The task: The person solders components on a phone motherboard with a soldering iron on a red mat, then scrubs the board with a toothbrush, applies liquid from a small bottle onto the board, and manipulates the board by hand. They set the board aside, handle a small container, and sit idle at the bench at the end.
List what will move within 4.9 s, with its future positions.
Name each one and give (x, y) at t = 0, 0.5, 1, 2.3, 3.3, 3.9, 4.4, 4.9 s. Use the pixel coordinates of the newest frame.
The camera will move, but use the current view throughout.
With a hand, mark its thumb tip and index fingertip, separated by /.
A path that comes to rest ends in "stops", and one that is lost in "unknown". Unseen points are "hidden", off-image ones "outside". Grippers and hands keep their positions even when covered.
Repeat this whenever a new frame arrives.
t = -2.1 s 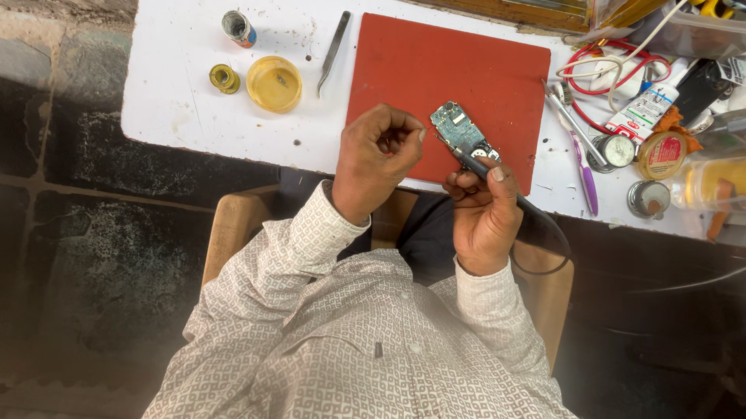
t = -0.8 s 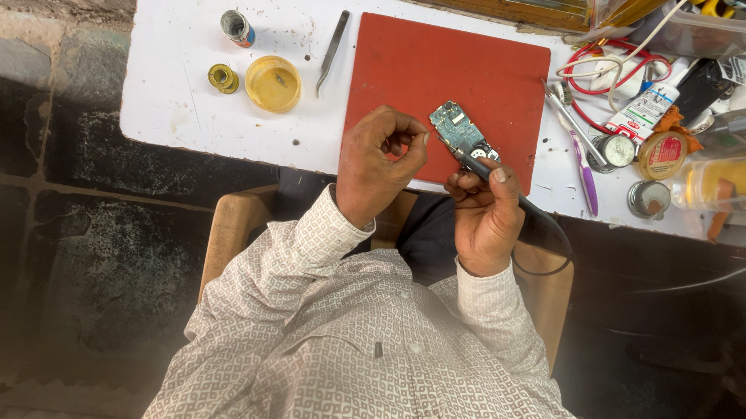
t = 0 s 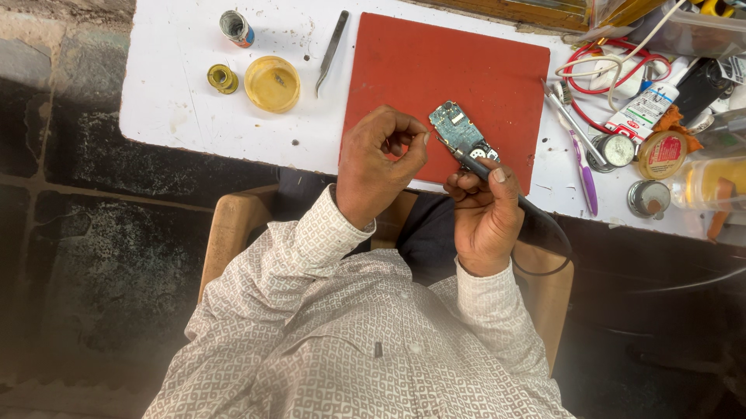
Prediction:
green phone motherboard: (462, 134) (462, 134) (462, 134) (462, 134) (462, 134) (449, 141) (443, 132) (443, 132)
dark grey soldering iron: (494, 180) (493, 177) (493, 179) (466, 161) (470, 150) (480, 178) (494, 168) (489, 157)
left hand: (424, 139)/(420, 136) (424, 140)/(421, 137) (425, 144)/(420, 140) (421, 159)/(417, 153) (420, 148)/(419, 141) (416, 121)/(411, 116) (414, 122)/(411, 119) (412, 116)/(410, 113)
right hand: (500, 175)/(486, 166) (502, 172)/(486, 163) (501, 172)/(486, 163) (432, 154)/(451, 135) (442, 145)/(458, 128) (442, 172)/(470, 144) (464, 161)/(483, 144) (470, 142)/(479, 126)

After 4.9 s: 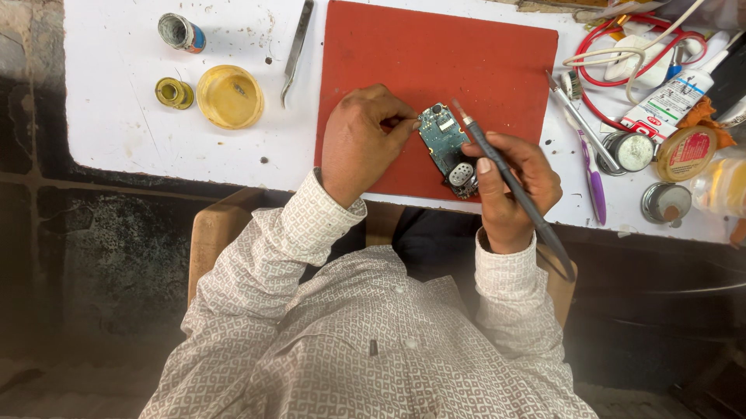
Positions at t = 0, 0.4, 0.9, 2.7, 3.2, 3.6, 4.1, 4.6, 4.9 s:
dark grey soldering iron: (505, 172) (492, 180) (488, 175) (493, 168) (495, 170) stops
right hand: (483, 156)/(493, 135) (463, 156)/(471, 141) (460, 150)/(467, 135) (462, 140)/(469, 126) stops

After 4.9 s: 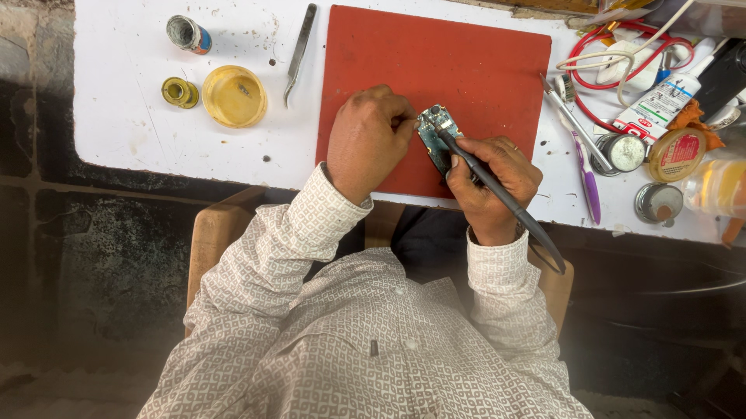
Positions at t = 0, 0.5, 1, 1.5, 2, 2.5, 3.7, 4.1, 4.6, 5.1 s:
dark grey soldering iron: (485, 178) (488, 179) (489, 173) (475, 162) (476, 158) (474, 159) (470, 161) (475, 169) (471, 183) (468, 181)
left hand: (409, 122)/(406, 124) (411, 122)/(407, 122) (413, 132)/(405, 118) (421, 127)/(416, 111) (422, 103)/(423, 91) (424, 106)/(423, 102) (419, 105)/(417, 104) stops
right hand: (456, 152)/(463, 139) (458, 152)/(466, 140) (468, 146)/(473, 128) (435, 153)/(459, 125) (437, 149)/(465, 126) (437, 145)/(463, 126) (437, 147)/(461, 128) (458, 151)/(467, 133) (449, 157)/(461, 143) (447, 156)/(458, 142)

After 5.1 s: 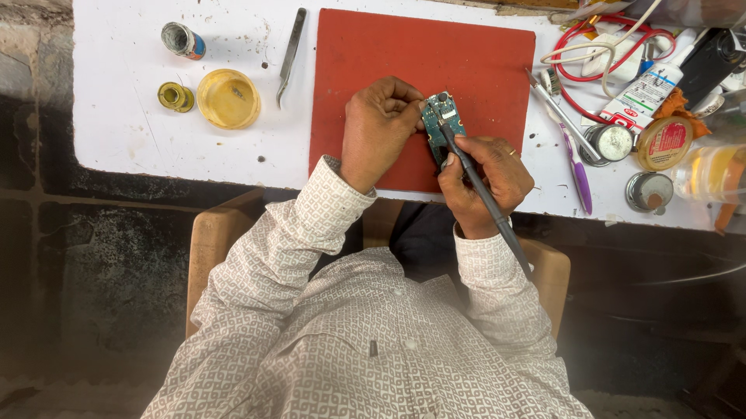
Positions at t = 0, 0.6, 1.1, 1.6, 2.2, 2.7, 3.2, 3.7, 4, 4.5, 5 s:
dark grey soldering iron: (473, 176) (473, 176) (473, 176) (473, 176) (474, 175) (472, 176) (470, 175) (469, 175) (469, 174) (473, 173) (489, 171)
right hand: (452, 151)/(462, 137) (450, 148)/(460, 135) (452, 147)/(461, 135) (451, 148)/(459, 136) (452, 145)/(461, 135) (449, 148)/(459, 137) (448, 149)/(457, 137) (447, 149)/(456, 136) (448, 149)/(457, 137) (456, 148)/(465, 135) (476, 145)/(486, 130)

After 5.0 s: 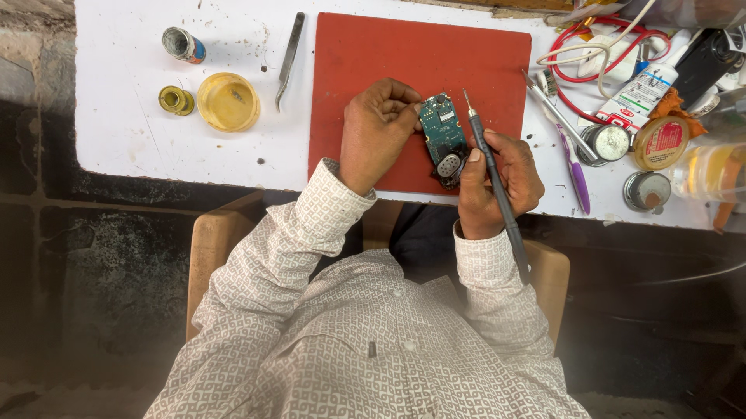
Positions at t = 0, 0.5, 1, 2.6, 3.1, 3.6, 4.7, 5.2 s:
green phone motherboard: (444, 139) (440, 136) (421, 118) (437, 115) stops
dark grey soldering iron: (493, 173) (496, 166) (489, 151) hidden hidden hidden hidden hidden
left hand: (415, 106)/(417, 101) (411, 97)/(412, 96) (392, 80)/(390, 71) (341, 51)/(343, 53) (349, 52)/(348, 54) (350, 61)/(349, 62) (313, 70)/(314, 71) (338, 87)/(335, 86)
right hand: (479, 148)/(490, 133) (484, 144)/(497, 129) (479, 129)/(490, 115) unknown

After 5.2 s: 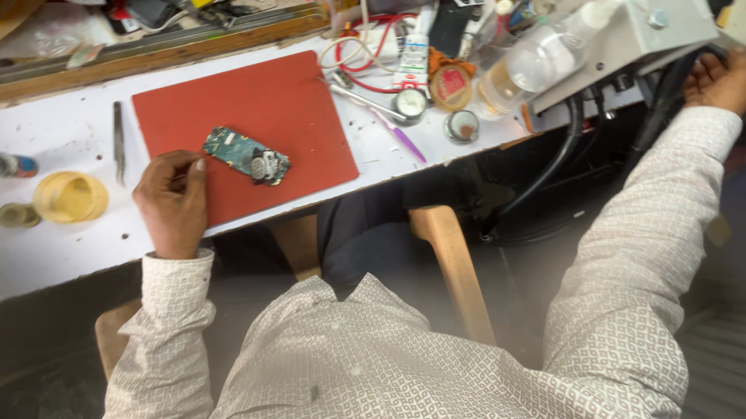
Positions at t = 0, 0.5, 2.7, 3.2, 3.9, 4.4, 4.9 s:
green phone motherboard: (246, 156) (246, 156) (246, 156) (246, 156) (274, 159) (280, 152) (288, 157)
purple and white toothbrush: (388, 123) (388, 123) hidden hidden (372, 300) (320, 141) (310, 142)
left hand: (199, 162)/(197, 162) (238, 165)/(234, 164) (274, 164)/(265, 157) (272, 168)/(264, 162) (343, 181)/(317, 162) (345, 171)/(333, 151) (351, 174)/(342, 156)
right hand: outside/(733, 13) (704, 115)/(696, 103) unknown

